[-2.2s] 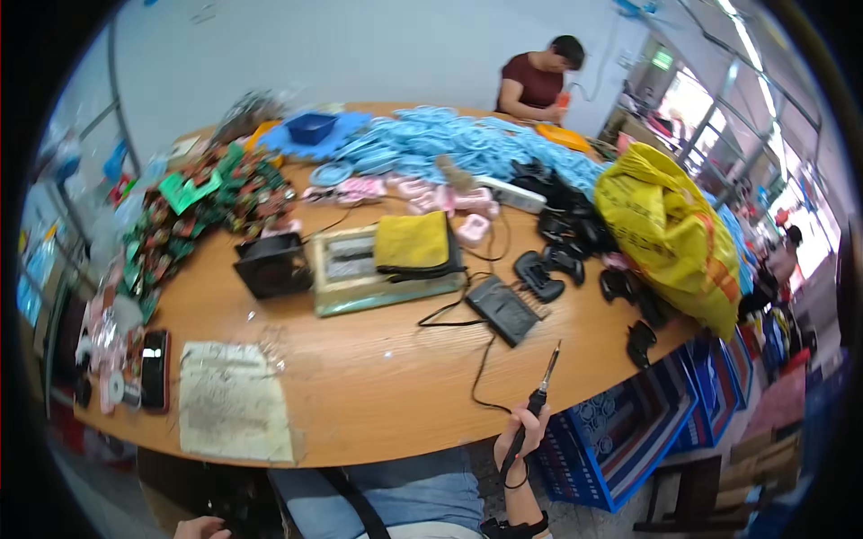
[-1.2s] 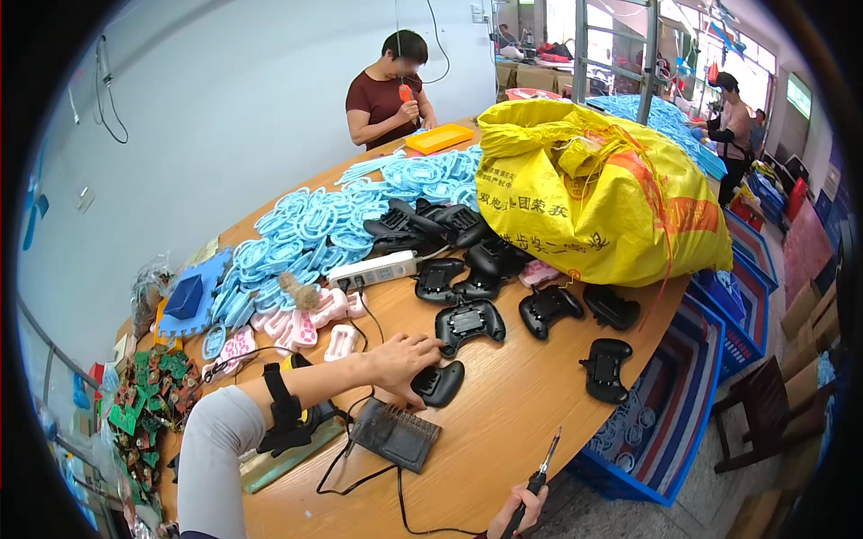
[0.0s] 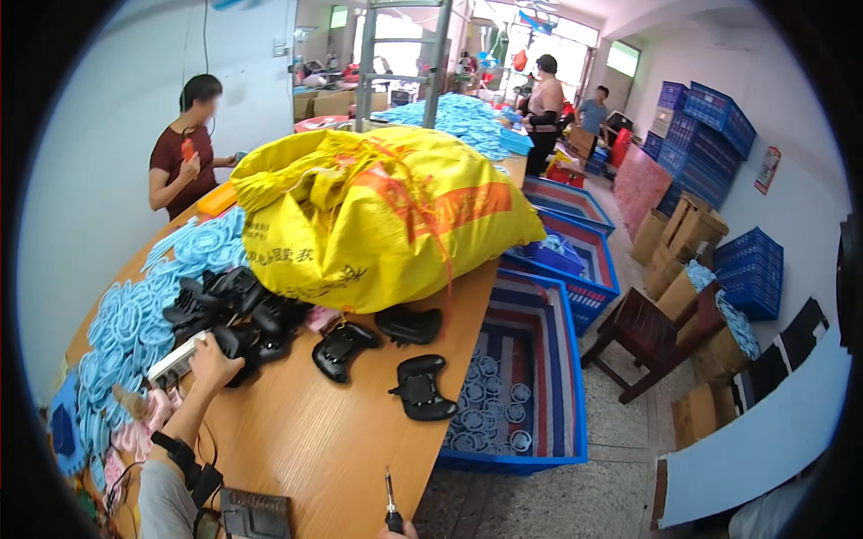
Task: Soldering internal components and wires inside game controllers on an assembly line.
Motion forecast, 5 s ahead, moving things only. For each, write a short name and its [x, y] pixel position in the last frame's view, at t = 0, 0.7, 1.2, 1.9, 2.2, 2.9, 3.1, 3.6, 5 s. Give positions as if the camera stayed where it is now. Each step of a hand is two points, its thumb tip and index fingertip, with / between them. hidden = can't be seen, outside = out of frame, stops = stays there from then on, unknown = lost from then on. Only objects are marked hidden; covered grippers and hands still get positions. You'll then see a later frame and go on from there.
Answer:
black soldering iron: [394, 519] [389, 520] [407, 520] [408, 518] [404, 517] [413, 506] [409, 502] [399, 500] [387, 504]
black game controller shell: [227, 345] [237, 374] hidden hidden hidden outside outside hidden hidden
black game controller shell: [235, 361] [236, 396] hidden hidden hidden outside outside outside outside
black game controller shell: [244, 364] [237, 413] [253, 389] [253, 389] [253, 405] outside outside outside outside
black game controller shell: [274, 330] [274, 330] [266, 330] [249, 348] hidden hidden hidden hidden hidden
left hand: [238, 365]/[206, 332] [251, 391]/[222, 369] [277, 356]/[248, 313] [254, 374]/[220, 336] [275, 384]/[232, 331] outside/[189, 527] outside unknown
right hand: [383, 536]/[385, 537] [379, 536]/[382, 535] [392, 535]/[396, 535] [398, 534]/[398, 532] [395, 533]/[395, 532] [403, 524]/[405, 526] [404, 518]/[405, 521] [395, 516]/[398, 517] [388, 519]/[388, 518]

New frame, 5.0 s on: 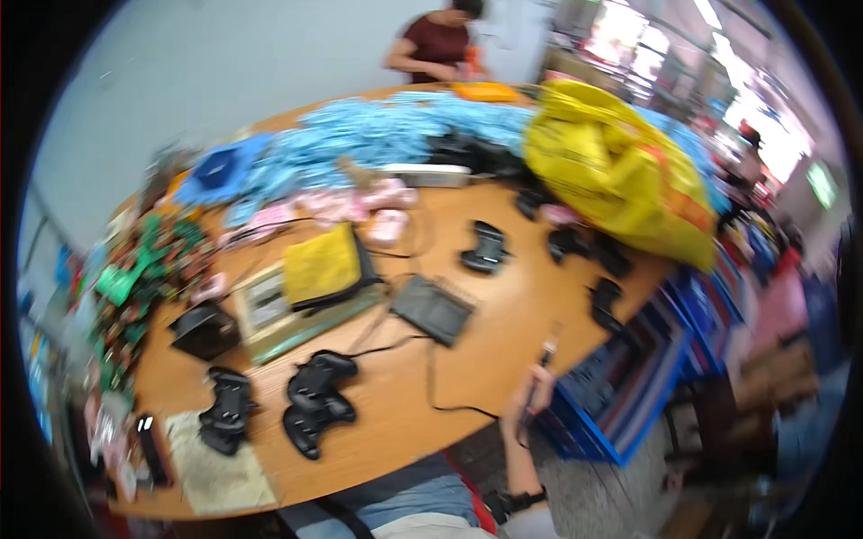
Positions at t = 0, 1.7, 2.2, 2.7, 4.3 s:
black soldering iron: [543, 361] [437, 382] [455, 377] [466, 403] [394, 402]
right hand: [535, 373]/[532, 374] [426, 400]/[429, 401] [448, 397]/[450, 400] [460, 428]/[461, 428] [392, 433]/[397, 425]

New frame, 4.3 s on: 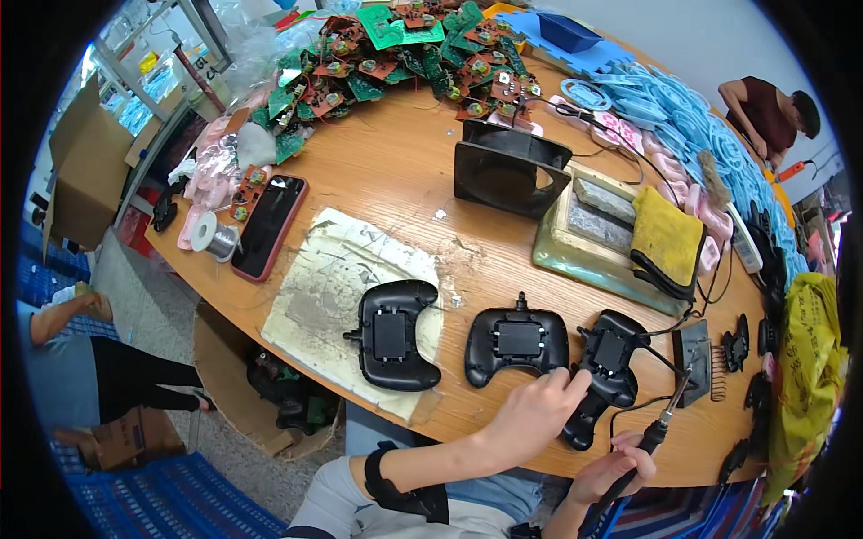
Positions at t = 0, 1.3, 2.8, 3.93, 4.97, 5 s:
black soldering iron: [654, 434] [643, 435] [633, 442] [603, 421] [622, 434] [623, 435]
black game controller shell: [516, 342] [474, 344] [465, 347] [457, 359] [481, 379] [481, 379]
black game controller shell: [614, 353] [613, 354] [529, 381] [547, 406] stops
left hand: [568, 403]/[562, 392] [480, 414]/[492, 374] [476, 432]/[510, 412] [476, 435]/[465, 370] [416, 272]/[407, 243] [416, 251]/[408, 226]
right hand: [630, 461]/[629, 451] [615, 463]/[619, 450] [600, 464]/[605, 453] [568, 435]/[574, 430] [590, 451]/[596, 445] [590, 453]/[596, 448]

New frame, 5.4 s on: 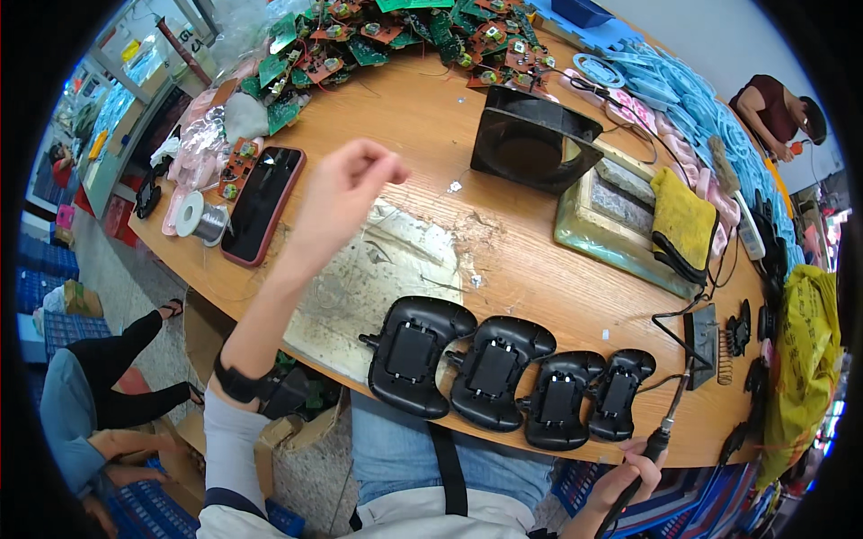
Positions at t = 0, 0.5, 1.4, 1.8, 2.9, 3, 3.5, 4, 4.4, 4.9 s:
black soldering iron: [657, 442] [532, 422] [490, 404] [492, 404] [482, 397] [480, 396] [476, 391] [475, 390] [471, 389] [505, 429]
thin silver solder wire: [402, 182] [396, 337] [409, 336] [375, 337] [407, 337] [406, 336] [406, 336] [406, 335] [407, 335] [407, 377]
left hand: [394, 163]/[395, 168] [374, 347]/[375, 336] [393, 339]/[381, 336] [362, 329]/[353, 323] [384, 343]/[381, 343] [386, 343]/[382, 340] [388, 343]/[384, 341] [385, 340]/[381, 342] [387, 345]/[385, 336] [381, 378]/[378, 375]
right hand: [633, 470]/[632, 457] [524, 459]/[563, 432] [486, 431]/[515, 409] [486, 431]/[523, 412] [481, 420]/[507, 398] [480, 418]/[507, 397] [478, 414]/[501, 396] [476, 413]/[500, 394] [472, 414]/[495, 391] [494, 464]/[529, 438]

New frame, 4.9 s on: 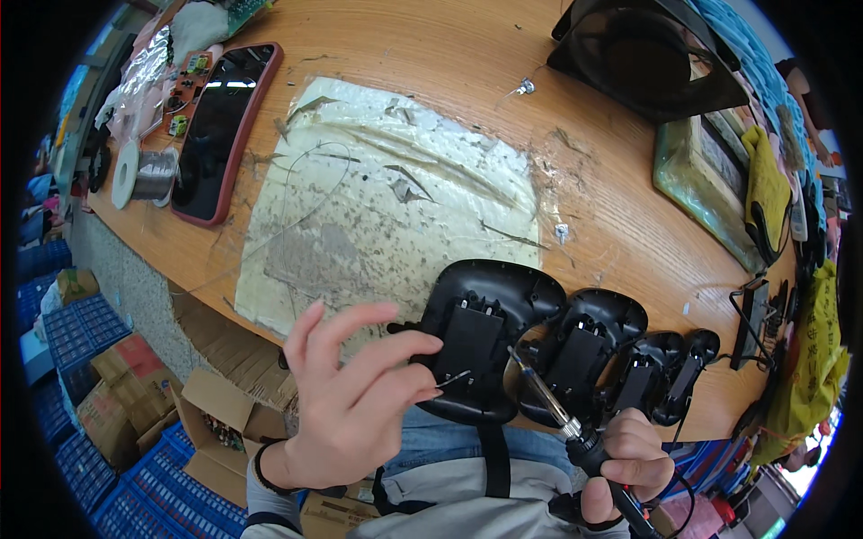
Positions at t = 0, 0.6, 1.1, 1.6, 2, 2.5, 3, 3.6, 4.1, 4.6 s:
black soldering iron: [585, 450] [554, 460] [548, 459] [545, 459] [544, 461] [637, 447] [633, 422] [629, 413] [627, 410] [632, 423]
thin silver solder wire: [452, 380] [458, 386] [457, 385] [456, 384] [457, 384] [499, 376] [571, 330] stops
left hand: [412, 381]/[410, 384] [421, 393]/[424, 397] [419, 391]/[425, 397] [417, 391]/[425, 395] [419, 392]/[430, 393] [455, 377]/[457, 376] [539, 339]/[545, 334] [542, 333]/[551, 326] [539, 334]/[549, 328] [532, 335]/[545, 326]
right hand: [571, 494]/[615, 464] [549, 491]/[577, 473] [545, 485]/[568, 472] [545, 478]/[558, 475] [543, 482]/[559, 479] [626, 487]/[655, 466] [628, 446]/[658, 432] [627, 437]/[655, 423] [622, 433]/[653, 417] [625, 449]/[655, 434]

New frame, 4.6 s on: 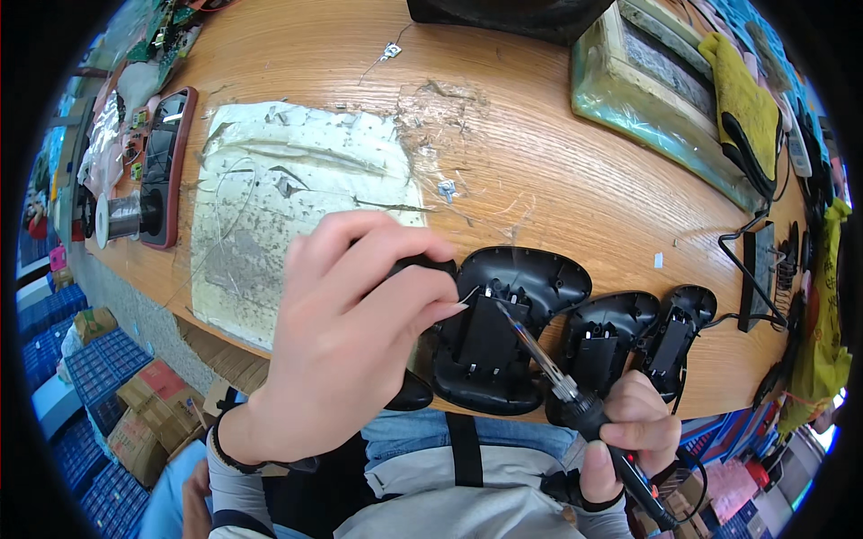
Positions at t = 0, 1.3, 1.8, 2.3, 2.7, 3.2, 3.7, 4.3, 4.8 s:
black soldering iron: [583, 411] [573, 388] [572, 390] [575, 397] [592, 444] [575, 449] [571, 446] [621, 452] [582, 452]
thin silver solder wire: [469, 295] [470, 303] [469, 304] [468, 305] [478, 369] [484, 376] [477, 370] [466, 363] [479, 359]
right hand: [575, 443]/[613, 426] [575, 415]/[607, 397] [572, 417]/[606, 402] [576, 427]/[612, 410] [590, 484]/[623, 455] [576, 470]/[601, 455] [570, 467]/[593, 454] [615, 492]/[642, 465] [577, 479]/[602, 464]

